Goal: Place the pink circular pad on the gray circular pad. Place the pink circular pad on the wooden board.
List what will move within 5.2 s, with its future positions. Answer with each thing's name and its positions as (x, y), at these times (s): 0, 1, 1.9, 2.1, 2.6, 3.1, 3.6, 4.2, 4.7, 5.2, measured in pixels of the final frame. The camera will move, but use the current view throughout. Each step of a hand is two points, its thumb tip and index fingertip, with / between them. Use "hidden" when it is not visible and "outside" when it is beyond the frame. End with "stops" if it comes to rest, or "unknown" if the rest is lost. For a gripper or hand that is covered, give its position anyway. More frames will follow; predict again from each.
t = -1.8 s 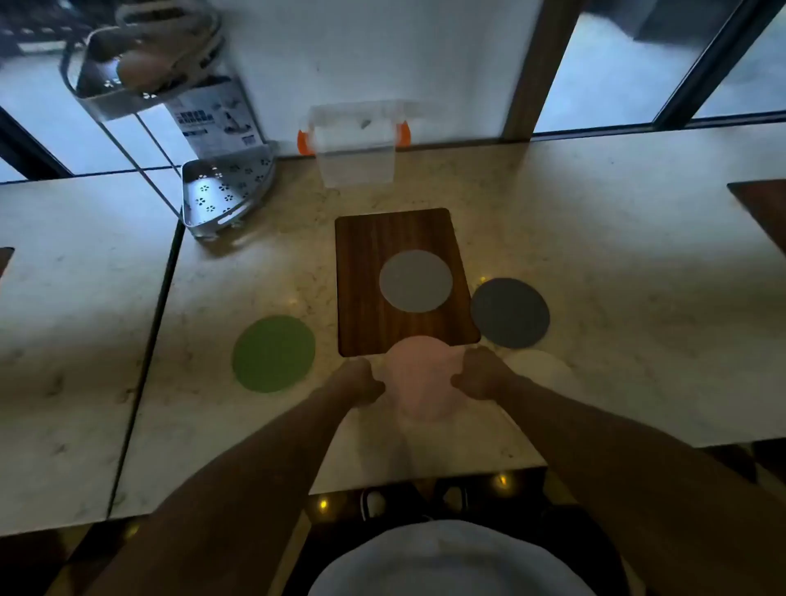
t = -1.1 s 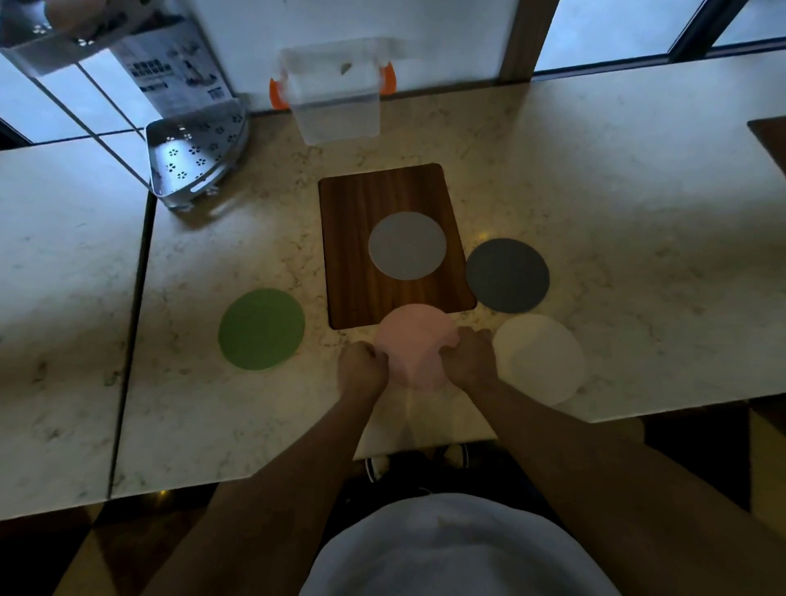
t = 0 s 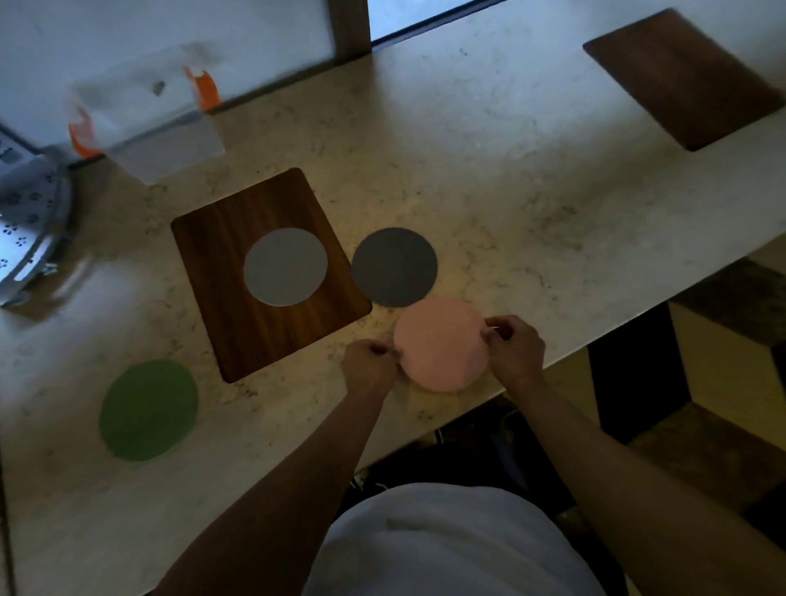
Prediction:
pink circular pad: (442, 343) (443, 343) (443, 343) (441, 344) (418, 324) (397, 273) (392, 261) (392, 262) (393, 261) (379, 272)
left hand: (399, 348)/(399, 356) (402, 352)/(402, 349) (402, 349)/(404, 349) (400, 349)/(397, 340) (374, 328)/(378, 322) (356, 285)/(356, 280) (353, 270)/(352, 269) (355, 267)/(356, 267) (357, 271)/(361, 270) (342, 283)/(341, 278)
right hand: (486, 329)/(485, 325) (486, 327)/(485, 322) (480, 323)/(484, 325) (481, 324)/(484, 323) (464, 307)/(466, 304) (432, 246)/(433, 248) (426, 235)/(426, 236) (428, 234)/(428, 235) (423, 239)/(425, 248) (406, 246)/(410, 245)

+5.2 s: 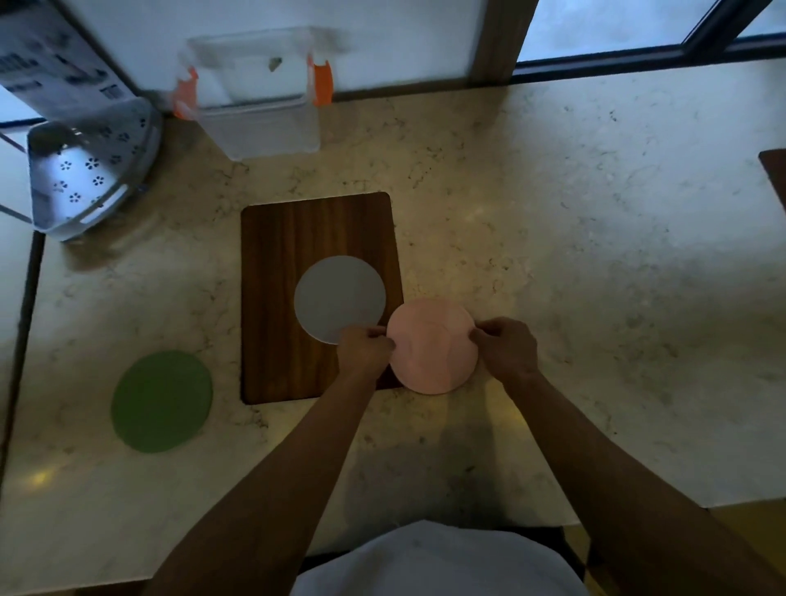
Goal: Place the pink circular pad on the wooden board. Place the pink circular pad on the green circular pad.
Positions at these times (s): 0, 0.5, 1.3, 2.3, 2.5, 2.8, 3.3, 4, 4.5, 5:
pink circular pad: (432, 345) (348, 311) (338, 298) (336, 303) (331, 321) (299, 357) (200, 404) (152, 404) (145, 406) (144, 407)
left hand: (390, 345)/(390, 336) (305, 320)/(306, 311) (292, 300)/(294, 292) (296, 309)/(291, 296) (286, 330)/(285, 318) (254, 372)/(255, 357) (142, 423)/(147, 407) (102, 420)/(106, 406) (94, 426)/(111, 413) (98, 420)/(103, 430)
right hand: (472, 330)/(475, 326) (387, 286)/(392, 284) (378, 279)/(385, 274) (370, 281)/(378, 276) (364, 296)/(370, 292) (332, 326)/(338, 326) (233, 374)/(241, 369) (191, 376)/(203, 369) (186, 375)/(194, 378) (189, 376)/(194, 380)

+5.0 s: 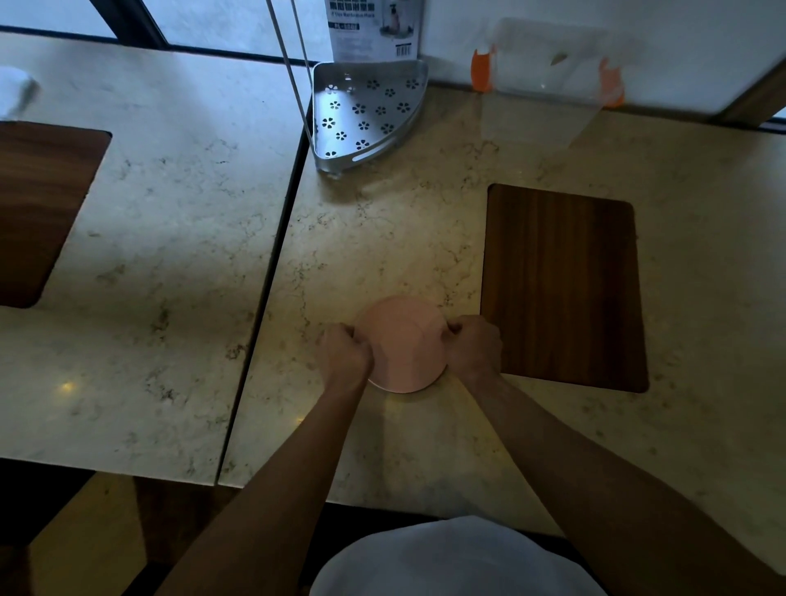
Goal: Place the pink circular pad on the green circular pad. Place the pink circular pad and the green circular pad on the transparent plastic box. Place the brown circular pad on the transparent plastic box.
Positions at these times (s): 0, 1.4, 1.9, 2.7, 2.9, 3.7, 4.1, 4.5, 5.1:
pink circular pad: (402, 344) (432, 330) (524, 241) (578, 10) (563, 24) (546, 58) (549, 55) (564, 32) (574, 34)
green circular pad: hidden hidden hidden hidden hidden (553, 21) (557, 18) outside hidden
left hand: (361, 344)/(368, 355) (393, 312)/(390, 313) (489, 213)/(485, 227) (525, 15)/(530, 4) (518, 27)/(516, 21) (507, 44)/(503, 41) (513, 32)/(504, 37) (523, 19)/(509, 17) outside
right hand: (448, 326)/(444, 332) (470, 311)/(469, 309) (564, 217)/(561, 218) (622, 4)/outside (604, 27)/(607, 17) (588, 53)/(589, 51) (592, 40)/(595, 44) (588, 31)/(592, 13) outside

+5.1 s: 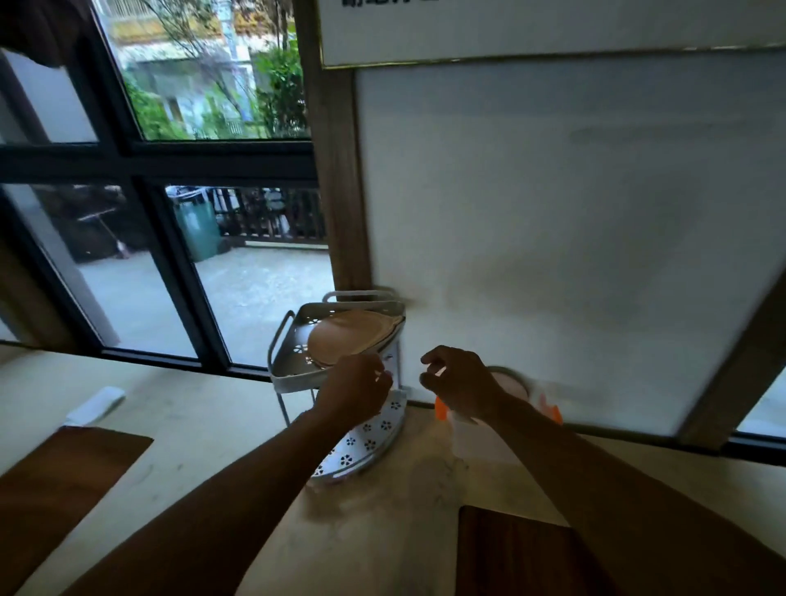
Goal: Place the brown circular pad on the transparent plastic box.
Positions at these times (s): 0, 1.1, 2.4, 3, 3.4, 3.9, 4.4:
brown circular pads with hanging tabs: (349, 334) (351, 331) (384, 325) (486, 400) (499, 408) (507, 397) (500, 385)
left hand: (386, 369)/(382, 376) (363, 345)/(367, 345) (347, 310)/(332, 262) (435, 357)/(442, 356) (476, 365)/(485, 366) (484, 363)/(485, 359) (478, 361)/(479, 359)
right hand: (419, 374)/(421, 361) (389, 311)/(398, 329) (377, 252)/(380, 260) (484, 328)/(485, 328) (531, 355)/(529, 347) (544, 381)/(548, 378) (531, 377)/(535, 373)

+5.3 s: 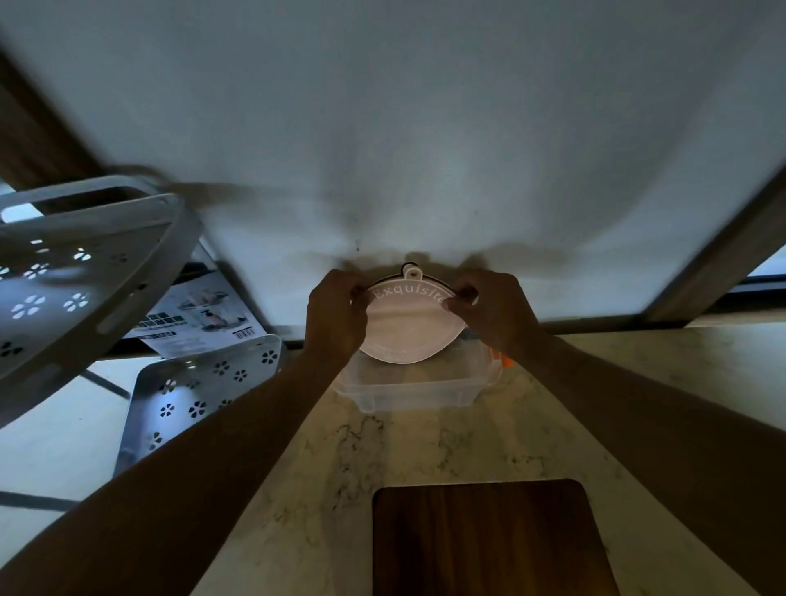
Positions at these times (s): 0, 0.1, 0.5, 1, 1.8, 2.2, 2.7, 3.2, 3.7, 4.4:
left hand: (367, 294)/(366, 284) (367, 293)/(367, 284) (368, 306)/(369, 285) (373, 308)/(374, 293) stops

